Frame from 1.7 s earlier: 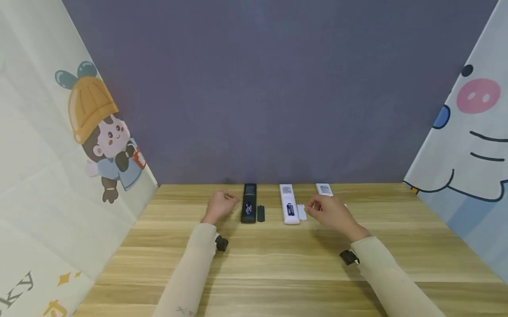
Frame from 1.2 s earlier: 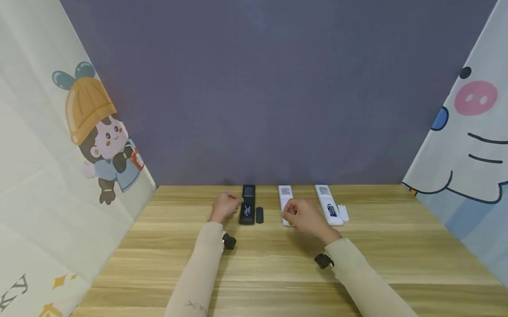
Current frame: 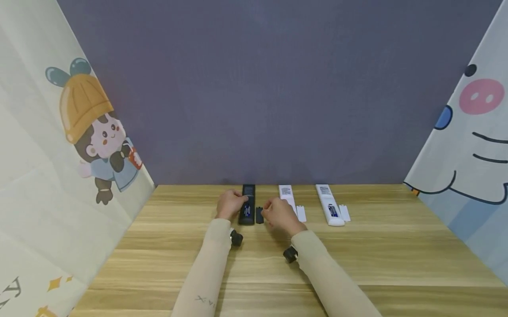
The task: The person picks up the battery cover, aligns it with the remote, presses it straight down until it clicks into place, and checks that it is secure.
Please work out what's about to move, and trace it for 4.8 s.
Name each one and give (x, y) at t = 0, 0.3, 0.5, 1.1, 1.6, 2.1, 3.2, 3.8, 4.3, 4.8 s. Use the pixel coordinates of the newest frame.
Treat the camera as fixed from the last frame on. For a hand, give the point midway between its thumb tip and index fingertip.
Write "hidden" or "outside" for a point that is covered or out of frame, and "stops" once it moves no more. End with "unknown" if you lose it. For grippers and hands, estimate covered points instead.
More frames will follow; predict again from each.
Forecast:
right hand: (265, 213) (263, 210) (263, 210) (262, 215) (261, 215) (264, 213) (264, 208) (265, 205) (264, 204) (264, 200)

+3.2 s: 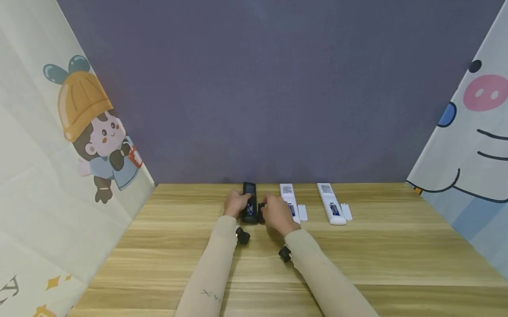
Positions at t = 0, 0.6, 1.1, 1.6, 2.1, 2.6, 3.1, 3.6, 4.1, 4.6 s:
black battery cover: (260, 212) (262, 209) (261, 207) (260, 204) (259, 203) (258, 202) (259, 202) (256, 201) (253, 201) (251, 202)
right hand: (264, 207) (266, 204) (265, 202) (265, 199) (264, 198) (264, 196) (264, 196) (263, 195) (261, 196) (258, 197)

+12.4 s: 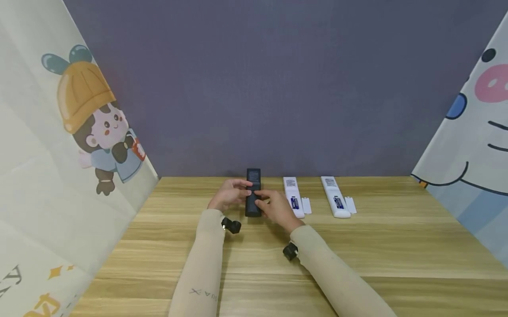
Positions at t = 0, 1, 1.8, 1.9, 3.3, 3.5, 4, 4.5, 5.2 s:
right hand: (257, 198) (257, 200) (256, 205) (256, 205) (256, 207) (255, 208) (256, 208) (255, 209) (268, 203)

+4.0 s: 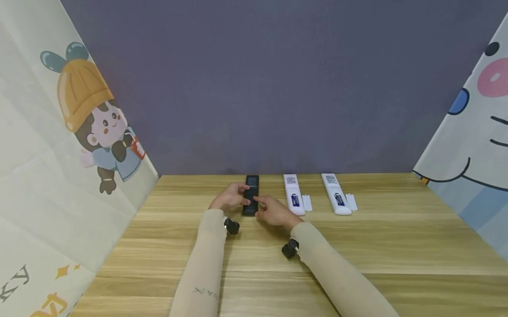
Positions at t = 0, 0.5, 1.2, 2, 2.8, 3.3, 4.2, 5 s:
left hand: (252, 196) (251, 196) (252, 183) (280, 186) (294, 201) stops
right hand: (256, 207) (255, 207) (268, 201) (308, 189) (309, 201) stops

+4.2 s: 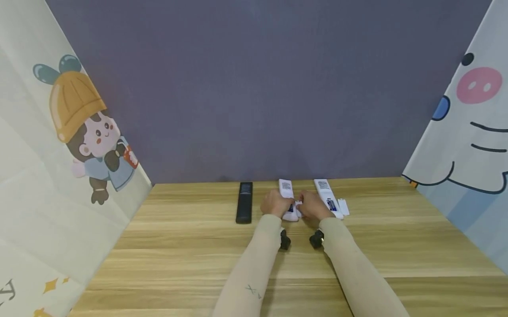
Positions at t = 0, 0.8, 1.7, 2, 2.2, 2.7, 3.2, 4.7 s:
white battery cover: (298, 208) (298, 209) (300, 210) (300, 211) (300, 210) (302, 200) (296, 197) (291, 198)
left hand: (291, 203) (291, 206) (286, 200) (286, 199) (285, 198) (286, 197) (287, 195) (287, 191)
right hand: (302, 207) (301, 207) (302, 208) (302, 207) (302, 205) (304, 194) (301, 191) (296, 192)

